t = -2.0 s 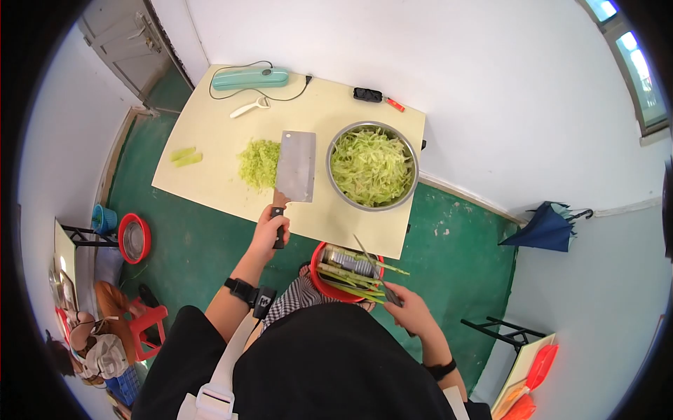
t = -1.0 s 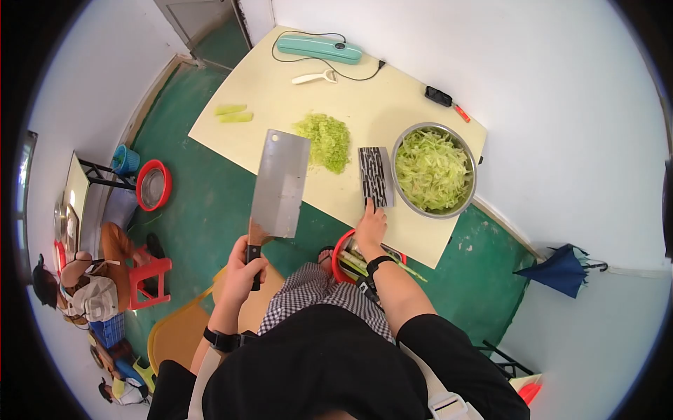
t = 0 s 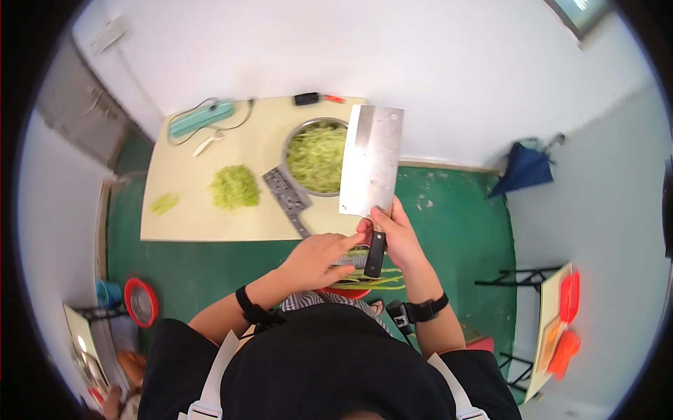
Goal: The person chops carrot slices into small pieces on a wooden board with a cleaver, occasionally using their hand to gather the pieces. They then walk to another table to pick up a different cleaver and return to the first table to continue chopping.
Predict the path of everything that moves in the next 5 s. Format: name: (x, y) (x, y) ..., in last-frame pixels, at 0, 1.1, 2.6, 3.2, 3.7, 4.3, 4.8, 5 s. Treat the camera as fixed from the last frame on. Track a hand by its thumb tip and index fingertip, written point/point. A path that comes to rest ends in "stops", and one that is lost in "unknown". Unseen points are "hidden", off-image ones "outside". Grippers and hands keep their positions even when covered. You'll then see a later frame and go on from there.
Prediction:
wide steel cleaver with black handle: (372, 176) (517, 397) (567, 351) (547, 364) (549, 367) (543, 371) (540, 376) (538, 377)
left hand: (351, 266)/(357, 236) (530, 302)/(522, 298) (505, 330)/(497, 327) (477, 339)/(473, 338) (502, 326)/(499, 323) (509, 337)/(506, 334) (542, 359)/(546, 357) (539, 359)/(544, 358)
right hand: (374, 209)/(371, 202) (511, 403)/(503, 405) (566, 357)/(563, 362) (547, 368)/(544, 370) (548, 371)/(545, 373) (539, 378)/(537, 378) (536, 382)/(536, 379) (533, 383)/(534, 381)

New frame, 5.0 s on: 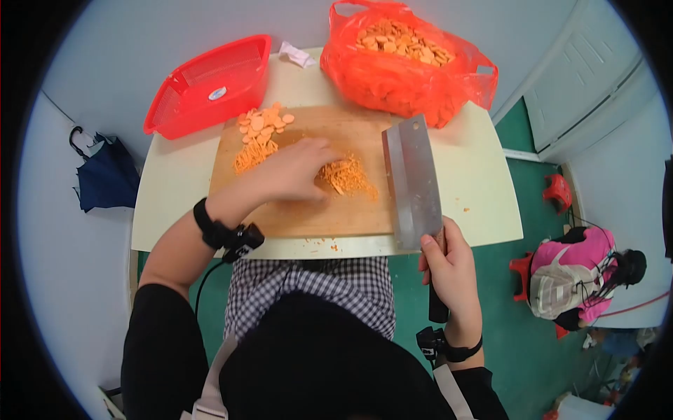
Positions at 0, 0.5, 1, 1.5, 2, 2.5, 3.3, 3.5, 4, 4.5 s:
wide steel cleaver with black handle: (416, 197) (393, 188) (342, 173) (337, 173) (333, 173) (336, 166) (333, 165) (331, 167) (332, 162) (334, 156)
small pile of chopped carrot bits: (346, 176) (352, 172) (335, 172) (334, 175) (332, 178) (328, 173) (330, 177) (330, 177) (329, 176) (324, 172)
left hand: (325, 197)/(338, 161) (335, 180)/(335, 168) (326, 177)/(325, 173) (324, 173)/(323, 173) (326, 176)/(325, 172) (320, 176)/(318, 170) (323, 175)/(324, 172) (323, 176)/(322, 173) (325, 176)/(322, 173) (314, 170)/(313, 166)
right hand: (425, 239)/(424, 221) (399, 235)/(410, 213) (363, 219)/(359, 170) unknown

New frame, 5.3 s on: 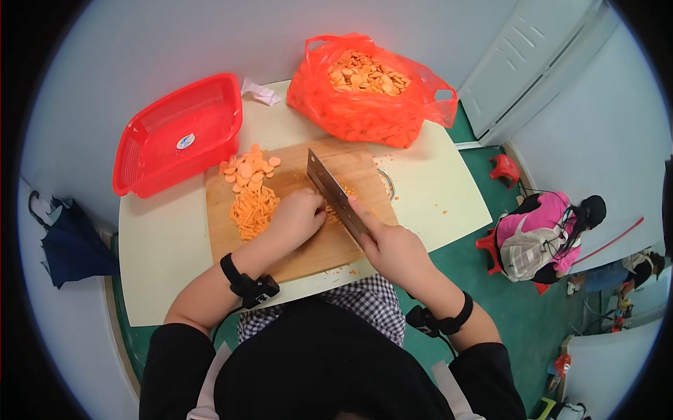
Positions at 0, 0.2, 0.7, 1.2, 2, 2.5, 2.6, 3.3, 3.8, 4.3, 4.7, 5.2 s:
small pile of chopped carrot bits: (335, 208) (333, 210) (333, 210) (336, 211) (330, 210) (330, 210) (330, 210) (332, 211) (341, 206) stops
left hand: (324, 214)/(319, 211) (325, 213)/(320, 211) (323, 214)/(318, 212) (328, 211)/(325, 208) (304, 205)/(300, 201) (300, 205)/(295, 205) (300, 207)/(296, 207) (323, 225)/(317, 219) (305, 209)/(302, 206) (295, 212)/(291, 212) (288, 213)/(285, 213) (259, 192)/(256, 194)

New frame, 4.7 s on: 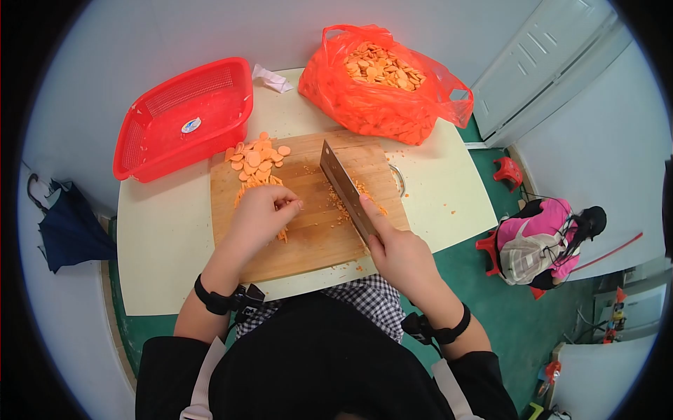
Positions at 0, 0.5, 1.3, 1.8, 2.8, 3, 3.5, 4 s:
wide steel cleaver with black handle: (350, 201) (361, 199) (376, 193) (380, 192) stops
handful of carrot strips: hidden hidden hidden (274, 196) (291, 217) (328, 204) (338, 205) (340, 207)
left hand: (298, 205)/(294, 205) (268, 181)/(265, 183) (258, 201)/(253, 192) (261, 201)/(271, 189) (286, 223)/(286, 216) (320, 214)/(319, 206) (331, 218)/(337, 195) (340, 217)/(338, 206)
right hand: (376, 237)/(369, 195) (385, 233)/(382, 190) (395, 226)/(394, 183) (397, 228)/(400, 186) (399, 228)/(405, 188) stops

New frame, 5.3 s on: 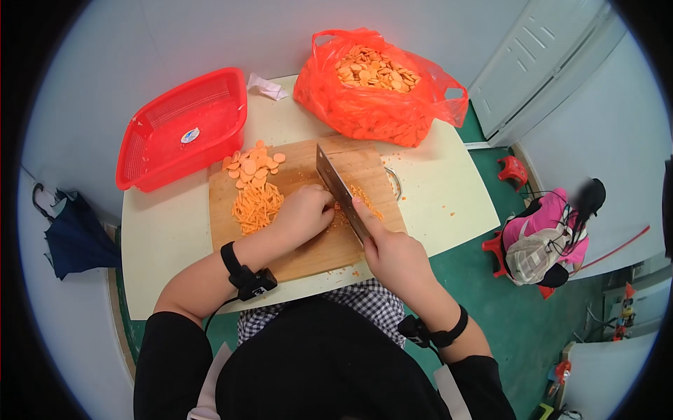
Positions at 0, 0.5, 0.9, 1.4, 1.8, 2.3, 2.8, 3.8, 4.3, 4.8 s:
wide steel cleaver with black handle: (343, 203) (344, 199) (341, 190) (344, 197) (336, 188) (337, 196) (338, 198) (328, 192) (328, 195) (336, 200)
right hand: (371, 238)/(360, 200) (374, 238)/(362, 197) (366, 237)/(353, 199) (366, 237)/(356, 197) (359, 230)/(348, 192) (361, 237)/(350, 197) (363, 236)/(351, 196) (356, 234)/(344, 196) (353, 237)/(341, 198) (362, 237)/(350, 197)

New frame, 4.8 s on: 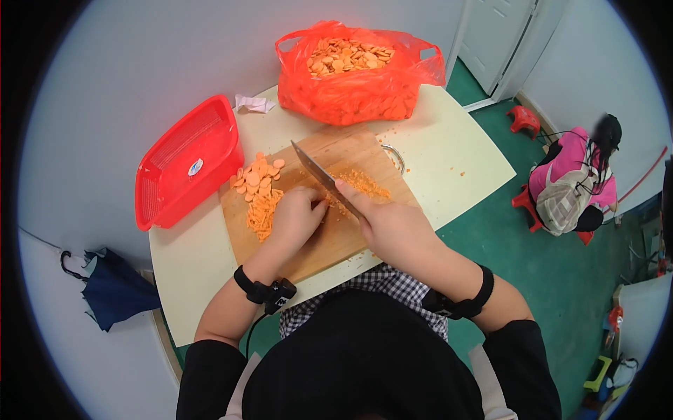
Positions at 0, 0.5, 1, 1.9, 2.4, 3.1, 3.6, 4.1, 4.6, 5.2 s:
wide steel cleaver with black handle: (330, 187) (324, 186) (327, 186) (322, 188) (326, 185) (336, 177) (339, 178) (344, 176) (339, 183) (338, 184)
right hand: (366, 217)/(344, 181) (356, 217)/(334, 181) (360, 217)/(336, 181) (355, 220)/(334, 184) (360, 217)/(339, 181) (368, 211)/(348, 171) (371, 211)/(353, 174) (376, 210)/(360, 173) (374, 218)/(354, 178) (376, 221)/(355, 183)

